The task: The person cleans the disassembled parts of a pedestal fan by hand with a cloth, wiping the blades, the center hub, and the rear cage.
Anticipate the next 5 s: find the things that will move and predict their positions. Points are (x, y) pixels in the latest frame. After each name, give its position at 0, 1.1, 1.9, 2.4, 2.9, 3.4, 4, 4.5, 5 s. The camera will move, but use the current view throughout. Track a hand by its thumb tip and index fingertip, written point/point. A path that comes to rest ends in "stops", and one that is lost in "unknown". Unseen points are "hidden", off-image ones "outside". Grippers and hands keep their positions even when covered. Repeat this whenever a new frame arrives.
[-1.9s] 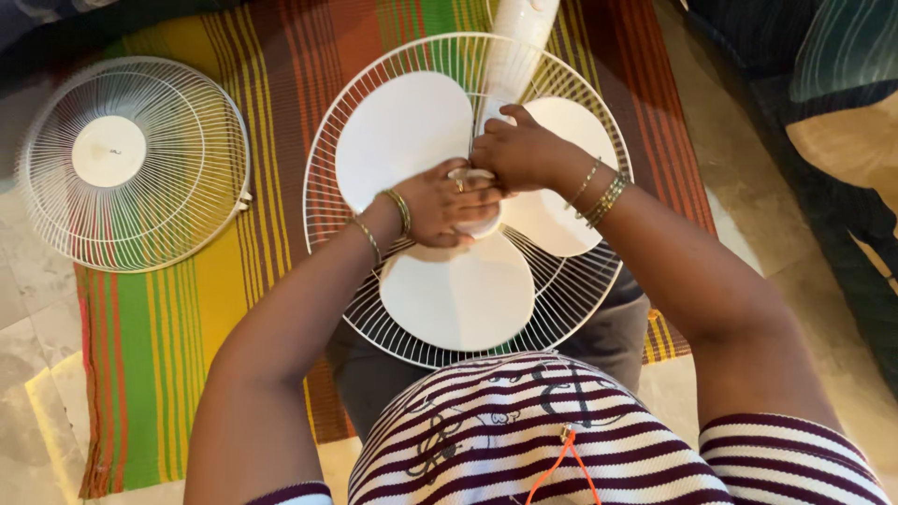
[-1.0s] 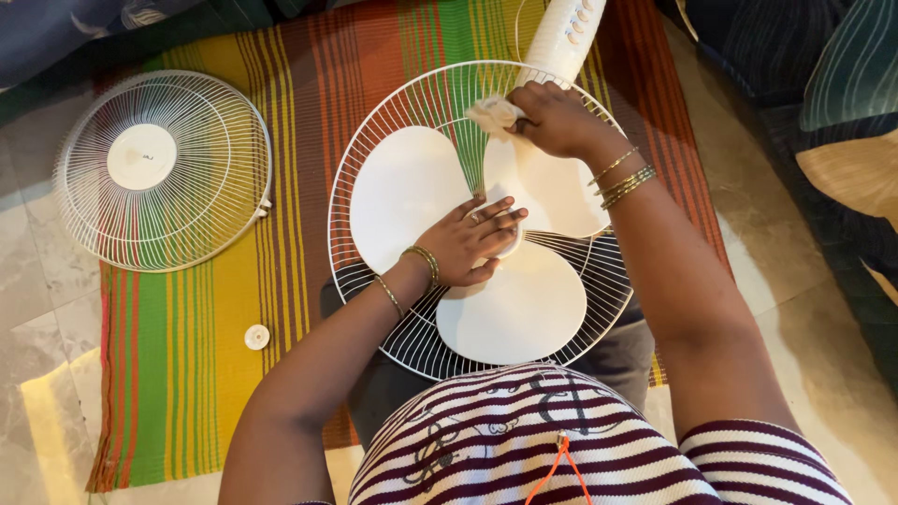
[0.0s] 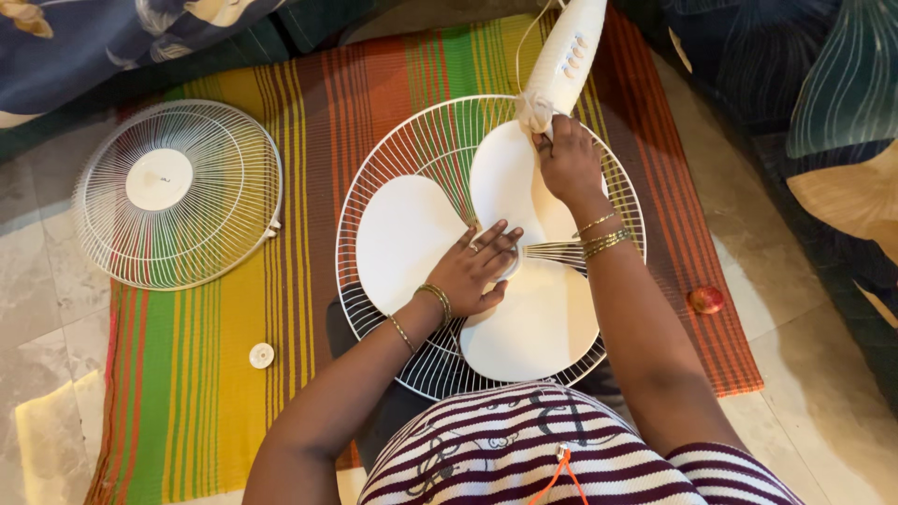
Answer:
white three-blade fan propeller: (498, 258) (496, 252) (492, 250) (481, 240) (474, 229) (483, 226) (487, 217) (489, 222) (467, 287)
crumpled off-white cloth: (533, 112) (541, 110) (544, 120) (576, 124) (605, 206) (618, 190) (630, 183) (635, 174) (525, 206)
white fan body with rear wire cage: (494, 248) (496, 244) (494, 242) (481, 236) (479, 236) (488, 241) (496, 235) (488, 239) (468, 281)
left hand: (500, 285)/(512, 254) (513, 278)/(509, 249) (515, 275)/(494, 223) (501, 264)/(482, 212) (493, 254)/(476, 201) (497, 251)/(475, 204) (487, 244)/(473, 205) (493, 265)/(488, 226) (465, 315)/(459, 308)
right hand: (538, 138)/(555, 123) (539, 138)/(558, 125) (534, 146)/(560, 145) (575, 159)/(584, 158) (612, 228)/(615, 218) (620, 209)/(626, 207) (628, 205)/(635, 200) (629, 185)/(639, 186) (549, 218)/(535, 204)

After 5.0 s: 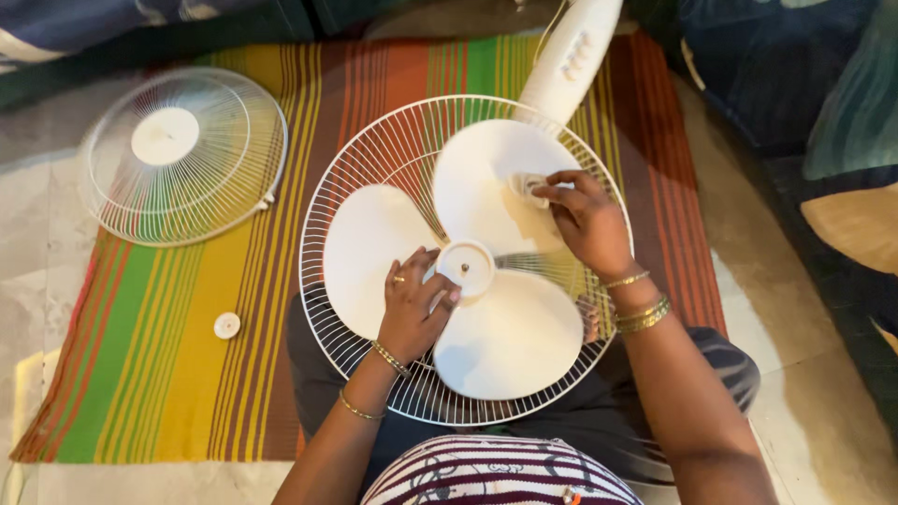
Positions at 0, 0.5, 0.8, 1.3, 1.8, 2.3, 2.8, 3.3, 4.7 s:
white three-blade fan propeller: (464, 267) (464, 259) (466, 263) (465, 253) (464, 249) (465, 251) (468, 251) (466, 253) (476, 244)
crumpled off-white cloth: (529, 188) (520, 206) (495, 229) (569, 187) (586, 161) (544, 231) (534, 194) (505, 185) (525, 180)
white fan body with rear wire cage: (466, 261) (459, 236) (462, 236) (462, 229) (464, 227) (466, 224) (466, 225) (464, 227) (477, 219)
left hand: (460, 295)/(454, 288) (473, 264)/(447, 277) (469, 263)/(447, 275) (468, 255)/(449, 266) (465, 251)/(449, 262) (466, 253)/(450, 261) (469, 253)/(452, 262) (467, 256)/(451, 267) (486, 280)/(470, 237)
right hand: (554, 202)/(539, 187) (527, 222)/(530, 206) (506, 243)/(501, 220) (561, 197)/(560, 183) (578, 179)/(575, 164) (545, 238)/(541, 229) (536, 204)/(534, 194) (514, 196)/(508, 182) (538, 192)/(531, 176)

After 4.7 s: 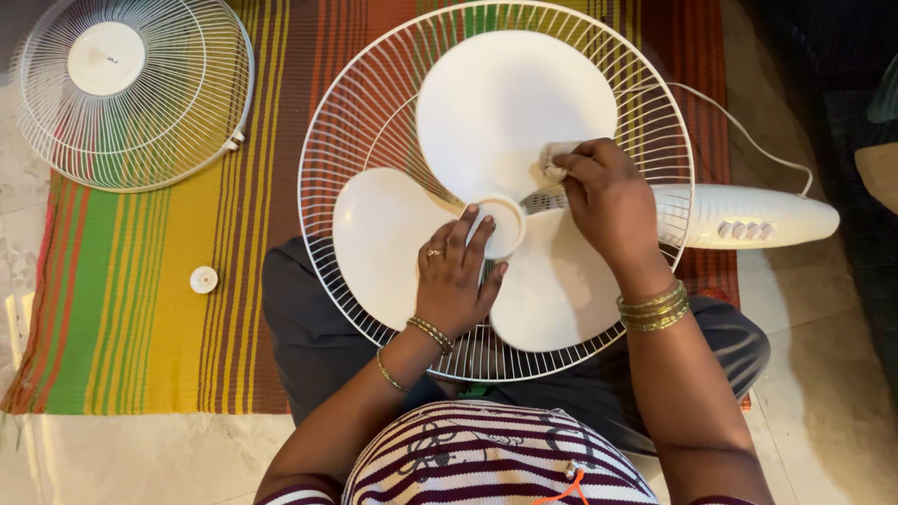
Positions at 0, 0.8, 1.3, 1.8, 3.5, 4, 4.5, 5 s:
white three-blade fan propeller: (492, 227) (497, 217) (499, 219) (499, 218) hidden hidden (518, 235) (492, 244)
crumpled off-white cloth: (557, 160) (555, 185) (544, 218) (557, 245) hidden hidden hidden hidden
white fan body with rear wire cage: (495, 199) (499, 193) (501, 194) (500, 192) hidden hidden (528, 204) (511, 212)
small round white blade cap: (203, 279) (203, 279) (203, 279) (203, 279) (203, 279) (232, 280) (257, 260) (450, 250)
left hand: (501, 268)/(487, 220) (510, 276)/(507, 239) (505, 272)/(509, 239) (504, 272)/(509, 238) (272, 273)/(254, 257) (255, 281)/(228, 270) (232, 250)/(274, 237) (466, 279)/(458, 259)
right hand: (572, 175)/(565, 156) (561, 192)/(559, 177) (540, 223)/(542, 215) (569, 243)/(568, 235) unknown

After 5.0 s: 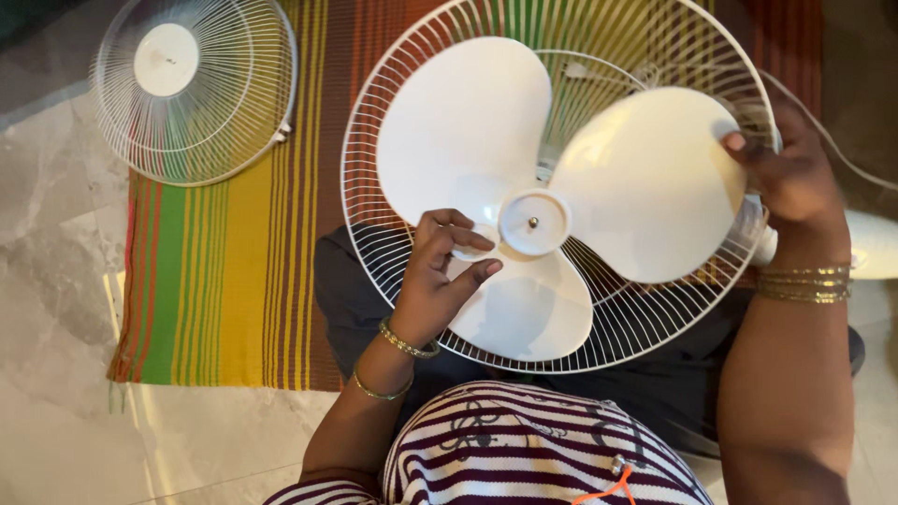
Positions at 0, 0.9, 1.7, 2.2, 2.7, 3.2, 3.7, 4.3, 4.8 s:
white three-blade fan propeller: (533, 223) (517, 232) (513, 234) (514, 234) (517, 234) (518, 234) (514, 234) (519, 231) (343, 212)
white fan body with rear wire cage: (554, 187) (536, 195) (534, 198) (538, 196) (543, 196) (542, 196) (539, 197) (542, 191) (540, 200)
small round white blade cap: (473, 248) (510, 235) (513, 234) (514, 239) (525, 271) (513, 254) (441, 301) (470, 280) (306, 287)
left hand: (498, 271)/(489, 250) (517, 253)/(512, 218) (520, 252)/(499, 214) (513, 260)/(502, 225) (501, 289)/(515, 279) (503, 261)/(501, 237) (430, 254)/(453, 271) (475, 222)/(487, 255) (277, 228)/(318, 251)
right hand: (728, 137)/(728, 103) (701, 152)/(706, 116) (690, 158)/(700, 116) (692, 157)/(703, 114) (702, 157)/(712, 117) (711, 149)/(709, 120) (723, 134)/(710, 121) (740, 125)/(719, 116) (719, 140)/(715, 117)

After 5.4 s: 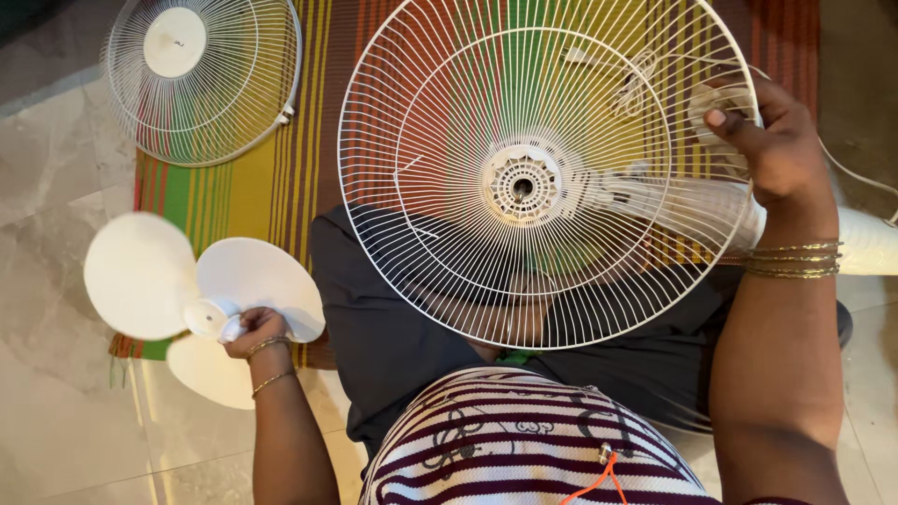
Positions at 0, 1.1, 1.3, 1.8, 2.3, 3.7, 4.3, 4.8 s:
white three-blade fan propeller: (208, 317) (244, 292) stops
crumpled off-white cloth: (718, 112) (705, 112) (708, 128) (693, 123) (697, 120) (775, 31) (762, 44) (749, 63)
white fan body with rear wire cage: (533, 185) (525, 186) (528, 198) (519, 186) (521, 186) (535, 125) (532, 129) (530, 132)
small round white blade cap: (233, 330) (404, 270) (488, 247) (476, 228) (482, 235) hidden hidden hidden
left hand: (207, 330)/(220, 306) (389, 250)/(397, 249) (503, 232)/(505, 201) (501, 220)/(507, 198) (508, 220)/(496, 225) (512, 134)/(519, 118) (508, 142)/(534, 110) (507, 143)/(528, 120)
right hand: (711, 118)/(712, 90) (703, 126)/(704, 101) (705, 140)/(706, 120) (691, 141)/(691, 121) (694, 138)/(697, 120) (740, 20)/(761, 19) (736, 17)/(754, 10) (739, 27)/(752, 16)

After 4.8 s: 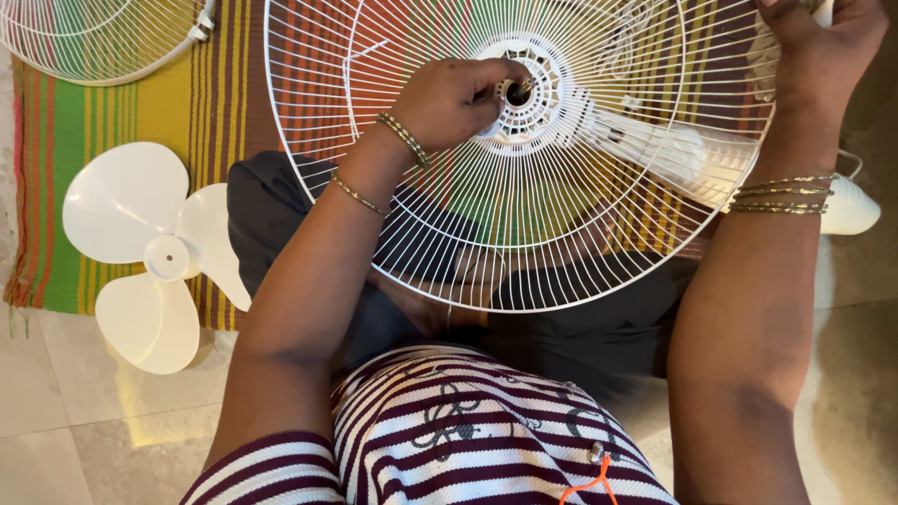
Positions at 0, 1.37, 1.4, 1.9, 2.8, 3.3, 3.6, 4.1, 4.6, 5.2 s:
crumpled off-white cloth: (772, 42) (698, 66) (697, 65) (654, 77) (749, 52) (758, 61) (764, 60) (763, 63) (791, 52) (799, 48)
white fan body with rear wire cage: (522, 94) (501, 88) (500, 88) (488, 105) (484, 112) (489, 118) (490, 117) (491, 119) (507, 107) (513, 105)
left hand: (497, 105)/(523, 79) (487, 92)/(492, 70) (485, 95)/(492, 73) (473, 118)/(487, 79) (466, 124)/(475, 101) (475, 134)/(484, 116) (481, 127)/(481, 118) (495, 131)/(466, 126) (490, 124)/(488, 99) (495, 123)/(495, 104)
right hand: outside (767, 70)/(753, 26) (758, 72)/(746, 28) (690, 85)/(695, 39) (723, 79)/(748, 6) (745, 76)/(751, 13) (745, 81)/(759, 8) (750, 86)/(753, 19) (753, 81)/(781, 19) (765, 81)/(787, 17)

